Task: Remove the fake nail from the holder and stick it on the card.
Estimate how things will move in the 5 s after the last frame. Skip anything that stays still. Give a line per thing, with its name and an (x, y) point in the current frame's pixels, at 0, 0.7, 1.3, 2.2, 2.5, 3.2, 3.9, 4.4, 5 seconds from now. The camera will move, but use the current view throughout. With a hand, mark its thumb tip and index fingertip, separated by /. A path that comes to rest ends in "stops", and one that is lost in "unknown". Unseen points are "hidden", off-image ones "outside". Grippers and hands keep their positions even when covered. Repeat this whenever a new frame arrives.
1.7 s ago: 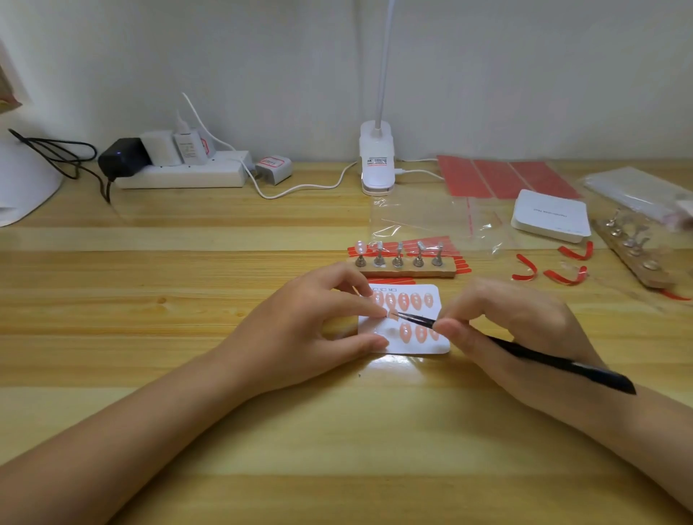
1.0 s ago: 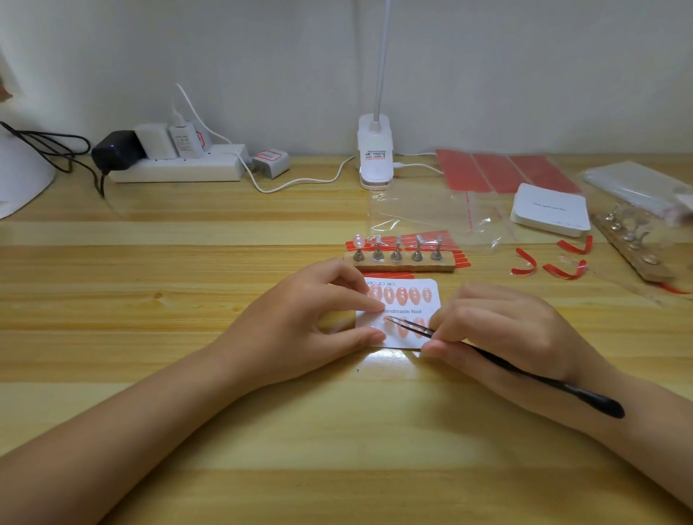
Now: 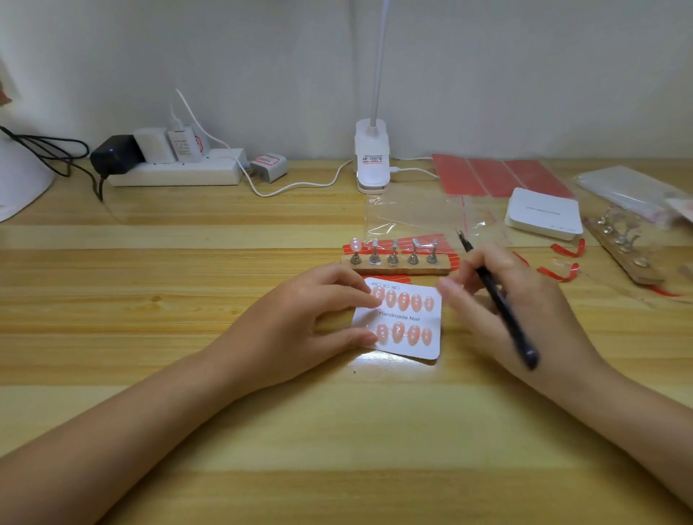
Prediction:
black tweezers: (498, 300) (527, 296) (499, 295) (494, 299) (497, 292) (494, 298) (498, 303) (490, 331) (482, 361)
white nail display card: (398, 318) (404, 286) (409, 320) (408, 325) (407, 325) (407, 320) (405, 317) (398, 306) (397, 305)
pink fake nail: (382, 333) (375, 291) (376, 318) (376, 323) (383, 305) (378, 317) (377, 315) (376, 306) (373, 306)
left hand: (377, 336)/(381, 303) (368, 268)/(382, 272) (371, 285)/(394, 283) (372, 287)/(396, 292) (373, 288)/(397, 293) (370, 286)/(391, 286) (366, 284)/(388, 285) (364, 280)/(381, 285) (361, 280)/(378, 280)
right hand: (436, 275)/(452, 289) (450, 279)/(482, 271) (457, 294)/(446, 299) (446, 299)/(449, 285) (462, 287)/(467, 276) (459, 296)/(462, 287) (446, 297)/(458, 296) unknown

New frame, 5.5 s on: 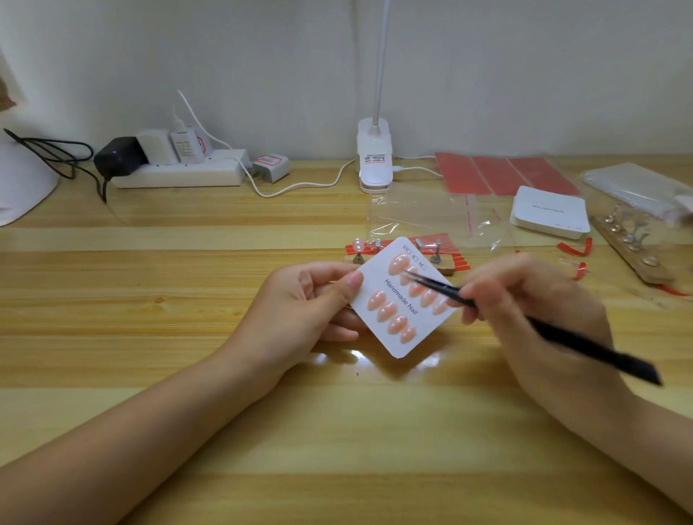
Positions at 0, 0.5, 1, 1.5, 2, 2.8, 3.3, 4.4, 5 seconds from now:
black tweezers: (533, 326) (535, 290) (526, 291) (512, 299) (527, 292) (493, 271) (446, 290) (448, 265) (435, 273)
white nail display card: (401, 298) (405, 289) (423, 321) (408, 319) stops
pink fake nail: (377, 300) (383, 296) (411, 340) (399, 334) stops
left hand: (365, 275)/(381, 274) (365, 284)/(375, 283) (382, 285)/(360, 311) (380, 252)/(367, 249) (368, 253)/(368, 252) (366, 253)/(364, 253) (361, 251)/(364, 248) (363, 254)/(363, 244) (363, 253)/(367, 243)
right hand: (479, 271)/(460, 298) (446, 273)/(480, 266) (448, 276)/(486, 266) (446, 274)/(469, 274) (472, 248)/(474, 261) (415, 269)/(410, 236) (389, 275)/(395, 269) (396, 250)/(403, 254) (384, 241)/(403, 254)

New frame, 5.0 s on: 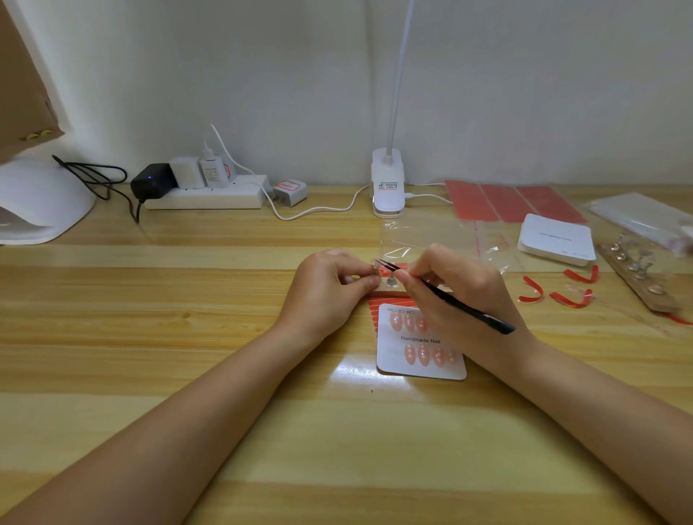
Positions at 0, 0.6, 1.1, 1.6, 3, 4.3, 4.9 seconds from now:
black tweezers: (445, 297) (445, 295) (444, 296) (445, 294) (452, 282) (443, 303) (498, 268)
large pink fake nail: (376, 265) (380, 260) (382, 259) (383, 260) (383, 261) (388, 259) (376, 244)
small metal nail stand: (376, 275) (377, 271) (378, 270) (378, 270) (381, 270) (382, 269) (371, 253)
left hand: (377, 276)/(381, 266) (378, 274)/(382, 264) (380, 272)/(383, 265) (379, 271)/(383, 263) (382, 270)/(383, 270) (383, 267)/(386, 264) (371, 249)/(385, 247)
right hand: (398, 266)/(415, 278) (402, 264)/(418, 277) (403, 262)/(423, 279) (406, 260)/(425, 280) (399, 255)/(406, 249) (413, 272)/(399, 273) (477, 226)/(437, 238)

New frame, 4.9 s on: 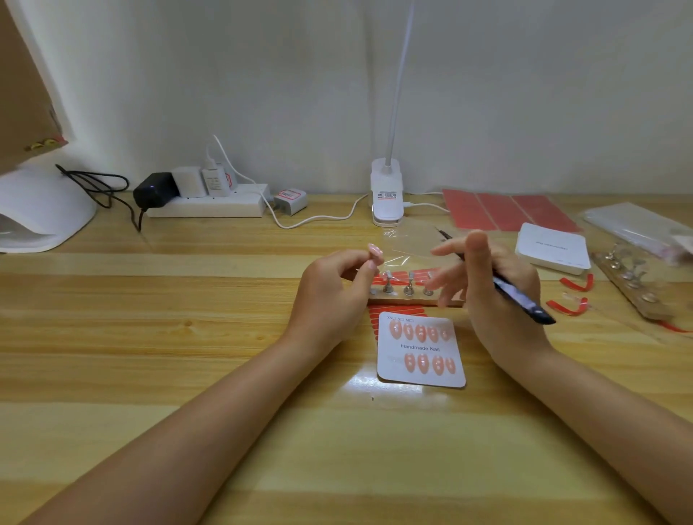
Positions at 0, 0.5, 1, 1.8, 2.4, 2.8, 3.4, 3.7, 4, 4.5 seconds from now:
black tweezers: (496, 278) (452, 289) (449, 293) (459, 284) (457, 274) (452, 288) (444, 299) (438, 302) (447, 306) (468, 323)
large pink fake nail: (376, 253) (398, 273) (399, 272) (407, 268) (402, 275) (402, 274) (400, 273) (400, 274) (409, 276) hidden
small metal nail stand: (371, 262) (392, 276) (393, 275) (398, 277) (394, 272) (394, 274) (393, 277) hidden hidden hidden
left hand: (371, 258)/(385, 256) (391, 278)/(401, 283) (382, 275)/(396, 281) (385, 278)/(403, 280) (395, 275)/(413, 288) (394, 273)/(403, 293) (400, 280)/(398, 281) (393, 280)/(387, 291) (397, 280)/(373, 300) (312, 207)/(309, 236)
right hand: (474, 238)/(436, 248) (404, 279)/(399, 264) (407, 271)/(397, 263) (412, 261)/(396, 259) (412, 276)/(399, 234) (396, 285)/(397, 265) (407, 268)/(411, 279) (409, 270)/(419, 285) (419, 269)/(436, 296) (429, 274)/(445, 306)

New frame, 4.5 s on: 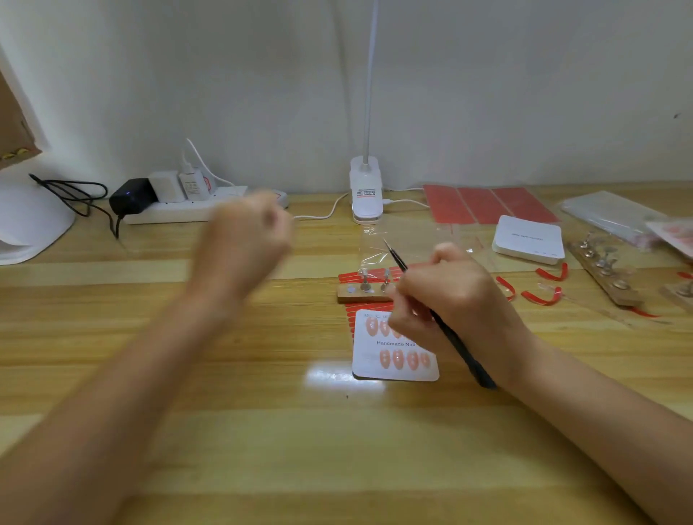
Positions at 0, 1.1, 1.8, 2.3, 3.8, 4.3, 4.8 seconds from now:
black tweezers: (437, 317) (443, 289) (436, 301) (488, 253) (479, 292) (498, 277) (488, 335)
white nail display card: (395, 344) (395, 344) (395, 344) (395, 344) (403, 359) (395, 383) (407, 372)
large pink fake nail: hidden (400, 257) (381, 274) (368, 300) (390, 302) (394, 271) (379, 326)
left hand: (281, 208)/(279, 237) (351, 269)/(347, 245) (382, 270)/(388, 278) (364, 301)/(375, 310) (368, 365)/(385, 324) (356, 345)/(376, 324) (377, 381)/(379, 335)
right hand: (399, 270)/(415, 301) (396, 264)/(398, 270) (389, 267)/(394, 283) (475, 207)/(457, 249) (452, 281)/(459, 274) (460, 262)/(472, 254) (441, 319)/(449, 313)

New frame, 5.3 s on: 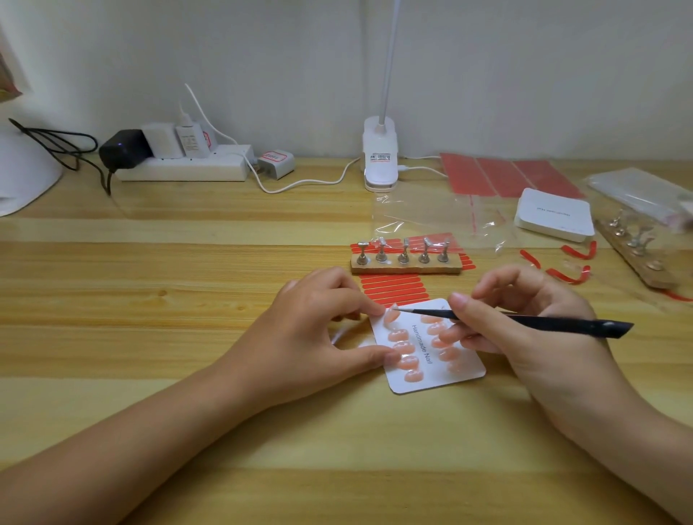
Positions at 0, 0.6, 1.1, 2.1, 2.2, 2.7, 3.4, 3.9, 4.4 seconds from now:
black tweezers: (514, 320) (514, 324) (534, 317) (504, 327) (504, 331) (528, 365) (495, 367) (499, 371) (533, 330)
white nail display card: (427, 345) (426, 344) (419, 342) (417, 341) (417, 341) (414, 341) (414, 336) stops
large pink fake nail: (391, 316) (394, 319) (408, 305) (384, 325) (384, 326) (381, 328) stops
left hand: (405, 360)/(394, 314) (408, 361)/(391, 315) (414, 372)/(370, 326) (413, 368)/(368, 327) (412, 367)/(369, 326) (411, 370)/(363, 329) (419, 370)/(359, 328) (421, 372)/(358, 329) (419, 367)/(388, 307)
right hand: (455, 306)/(464, 295) (443, 306)/(461, 303) (479, 290)/(478, 282) (434, 309)/(448, 304) (432, 313)/(444, 308) (442, 325)/(446, 331) (419, 341)/(435, 351) (434, 337)/(427, 345) (523, 312)/(503, 308)

